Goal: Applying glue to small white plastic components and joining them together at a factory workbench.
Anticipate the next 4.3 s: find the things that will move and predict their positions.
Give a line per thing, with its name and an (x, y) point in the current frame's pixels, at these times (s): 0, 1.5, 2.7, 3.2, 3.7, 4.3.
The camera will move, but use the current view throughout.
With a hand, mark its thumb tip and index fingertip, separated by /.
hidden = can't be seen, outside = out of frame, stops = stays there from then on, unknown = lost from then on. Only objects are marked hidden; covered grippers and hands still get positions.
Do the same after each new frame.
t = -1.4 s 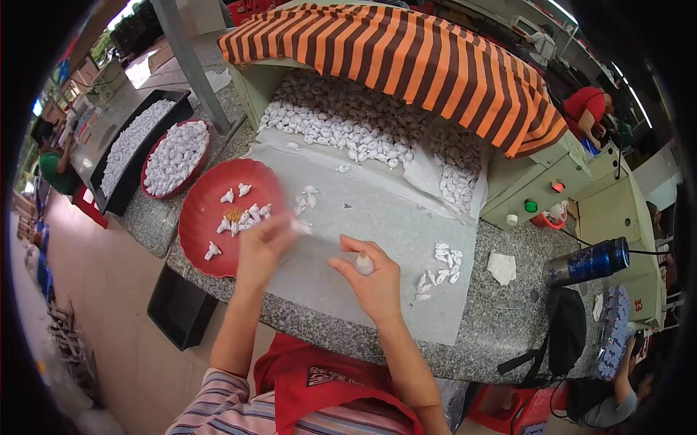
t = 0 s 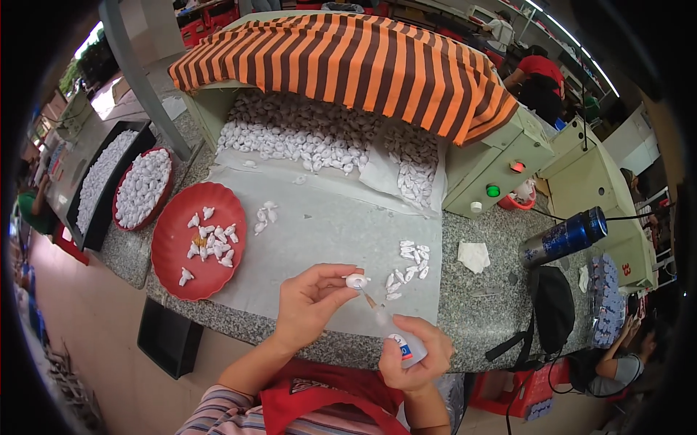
small glue bottle with nozzle: (401, 341) (395, 341) (422, 286) (408, 319) (401, 309) (387, 270)
small elongated white plastic piece: hidden hidden (392, 277) (373, 298) (366, 294) hidden
left hand: (351, 292)/(351, 267) (349, 293)/(350, 271) (347, 283)/(354, 264) (356, 301)/(363, 277) (353, 297)/(359, 277) (344, 279)/(356, 280)
right hand: (389, 340)/(400, 317) (383, 334)/(394, 316) (399, 283)/(401, 278) (381, 306)/(387, 297) (370, 301)/(376, 293) (362, 282)/(366, 278)

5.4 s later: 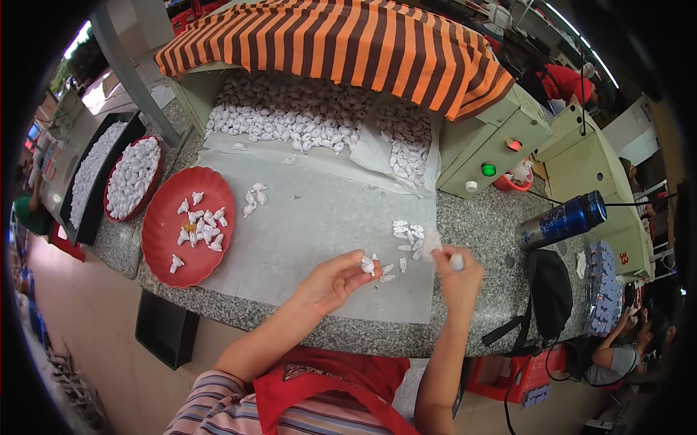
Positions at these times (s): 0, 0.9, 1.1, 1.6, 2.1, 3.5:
small glue bottle with nozzle: (455, 261) (472, 265) (454, 279) (403, 323) (389, 325) (390, 326)
rounded white plastic body piece: hidden hidden (281, 194) (346, 261) stops
left hand: (359, 255)/(366, 254) (271, 196)/(265, 194) (283, 197)/(277, 187) (334, 262)/(345, 242) (335, 267)/(340, 248) (338, 268)/(344, 249)
right hand: (436, 255)/(442, 254) (458, 253)/(465, 247) (442, 274)/(456, 259) (392, 321)/(407, 295) (379, 322)/(385, 299) (381, 320)/(388, 299)

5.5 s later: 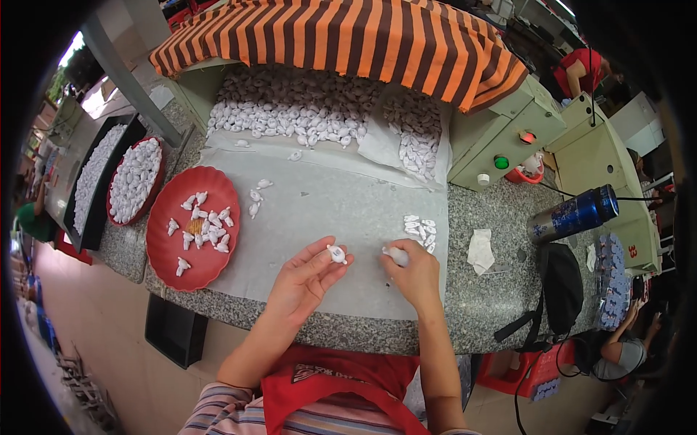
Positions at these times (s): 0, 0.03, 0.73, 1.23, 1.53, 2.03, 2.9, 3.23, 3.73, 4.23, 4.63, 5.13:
small glue bottle with nozzle: (399, 257) (406, 255) (409, 293) (402, 317) (402, 318) (393, 244) (351, 266) (323, 268) (383, 279) (426, 266) (439, 281) (415, 323)
rounded white plastic body piece: (338, 254) (342, 256) (363, 268) (365, 275) (364, 280) (360, 271) (320, 259) hidden hidden hidden hidden hidden
small elongated white plastic piece: (391, 251) (391, 251) (377, 277) (373, 285) (371, 286) (353, 276) (328, 262) hidden hidden hidden hidden hidden
rounded white plastic body piece: (264, 184) (264, 184) (264, 184) (264, 184) (264, 184) (264, 184) (264, 184) (264, 184) (304, 209) (360, 244) (372, 242) (365, 252)
left hand: (326, 253)/(334, 240) (329, 253)/(337, 240) (354, 276)/(360, 255) (358, 283)/(364, 265) (358, 287)/(365, 269) (349, 262)/(361, 265) (314, 259)/(319, 251) (197, 223)/(194, 211) (270, 187)/(270, 186) (347, 245)/(357, 226) (362, 243)/(368, 224) (360, 260)/(359, 233)
right hand: (386, 260)/(397, 249) (388, 258)/(399, 248) (377, 287)/(387, 272) (376, 298)/(386, 291) (373, 299)/(382, 293) (368, 262)/(374, 257) (325, 269)/(332, 262) (293, 269)/(299, 251) (358, 274)/(364, 263) (407, 270)/(428, 241) (429, 282)/(446, 258) (402, 319)/(416, 295)

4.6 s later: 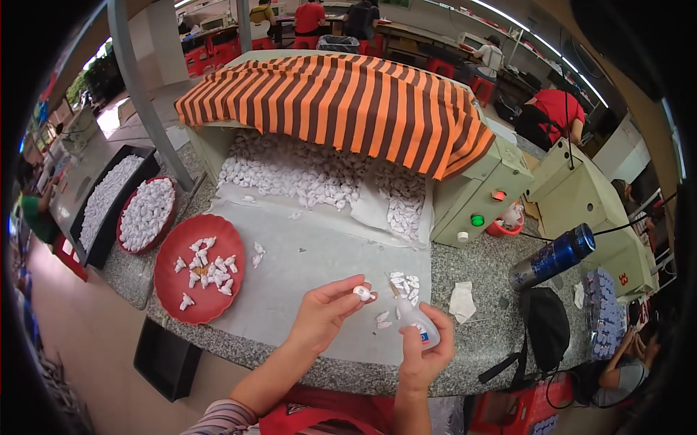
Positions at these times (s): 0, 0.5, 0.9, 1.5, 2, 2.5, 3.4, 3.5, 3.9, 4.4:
small glue bottle with nozzle: (418, 325) (396, 359) (391, 359) (390, 359) (392, 362) (388, 363) (385, 313) (395, 315) (399, 330) (390, 347)
rounded white plastic body piece: (362, 293) (355, 300) (353, 303) (351, 305) (351, 305) (350, 307) (337, 303) (337, 302) (350, 305) (351, 313)
small elongated white plastic piece: (382, 316) (382, 316) (382, 316) (382, 316) (382, 316) (382, 316) (382, 310) (382, 310) (371, 315) (364, 324)
left hand: (353, 294)/(359, 278) (351, 307)/(351, 284) (349, 310)/(347, 287) (347, 316)/(347, 292) (346, 314)/(346, 293) (345, 316)/(345, 295) (331, 304)/(336, 288) (328, 300)/(336, 287) (341, 307)/(347, 290) (346, 322)/(351, 302)
right hand: (409, 326)/(425, 306) (384, 356)/(396, 335) (379, 355)/(389, 334) (379, 354)/(387, 337) (382, 356)/(391, 340) (377, 358)/(384, 341) (375, 317)/(390, 308) (380, 314)/(392, 305) (370, 322)/(374, 308) (371, 333)/(376, 324)

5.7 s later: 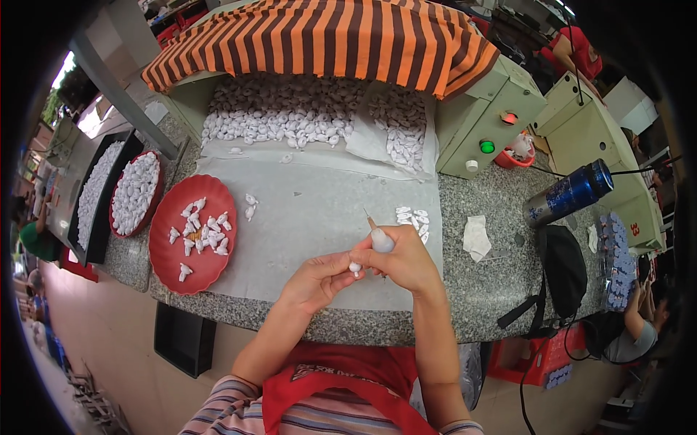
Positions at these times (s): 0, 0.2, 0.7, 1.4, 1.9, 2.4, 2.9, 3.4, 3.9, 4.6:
small glue bottle with nozzle: (381, 240) (370, 253) (300, 254) (386, 262) (429, 276) (415, 309) (402, 312) (398, 317) stops
rounded white plastic body piece: (355, 266) (335, 260) (230, 223) hidden hidden hidden hidden hidden hidden hidden
rounded white plastic body piece: (251, 199) (251, 199) (251, 199) (282, 204) (354, 250) (356, 254) (352, 258) (349, 259) stops
left hand: (345, 255)/(357, 257) (327, 255)/(335, 248) (226, 228)/(225, 216) (283, 208)/(281, 204) (348, 250)/(359, 230) (351, 267)/(352, 243) (348, 270)/(351, 244) (346, 271)/(349, 246) stops
right hand: (355, 255)/(358, 253) (338, 261)/(344, 258) (275, 260)/(278, 238) (364, 263)/(370, 241) (419, 279)/(431, 255) (399, 308)/(414, 285) (387, 308)/(396, 287) (387, 312)/(394, 293) stops

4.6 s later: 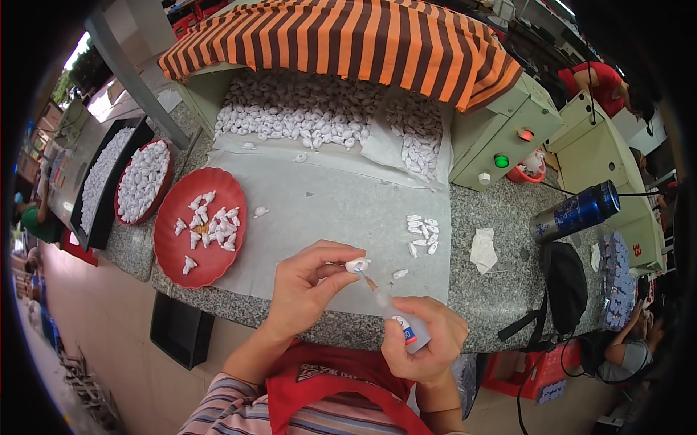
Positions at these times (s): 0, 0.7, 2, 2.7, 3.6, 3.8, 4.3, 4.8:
small glue bottle with nozzle: (406, 326) (415, 274) (417, 303) (394, 240) (310, 247) (312, 247) (368, 277) (419, 296)
rounded white plastic body piece: (357, 265) (365, 261) (370, 278) (356, 256) (277, 247) (235, 232) hidden hidden
small elongated white plastic piece: (400, 274) hidden (381, 285) hidden hidden (246, 233) hidden hidden
left hand: (352, 276)/(356, 253) (363, 272)/(367, 249) (365, 289)/(373, 266) (348, 253)/(355, 250) (277, 253)/(278, 236) (235, 238)/(232, 224) unknown
right hand: (394, 320)/(402, 302) (406, 274)/(413, 272) (385, 292)/(390, 284) (371, 255)/(372, 250) (288, 250)/(292, 242) (290, 251)/(294, 234) (338, 276)/(340, 259) (386, 289)/(389, 275)

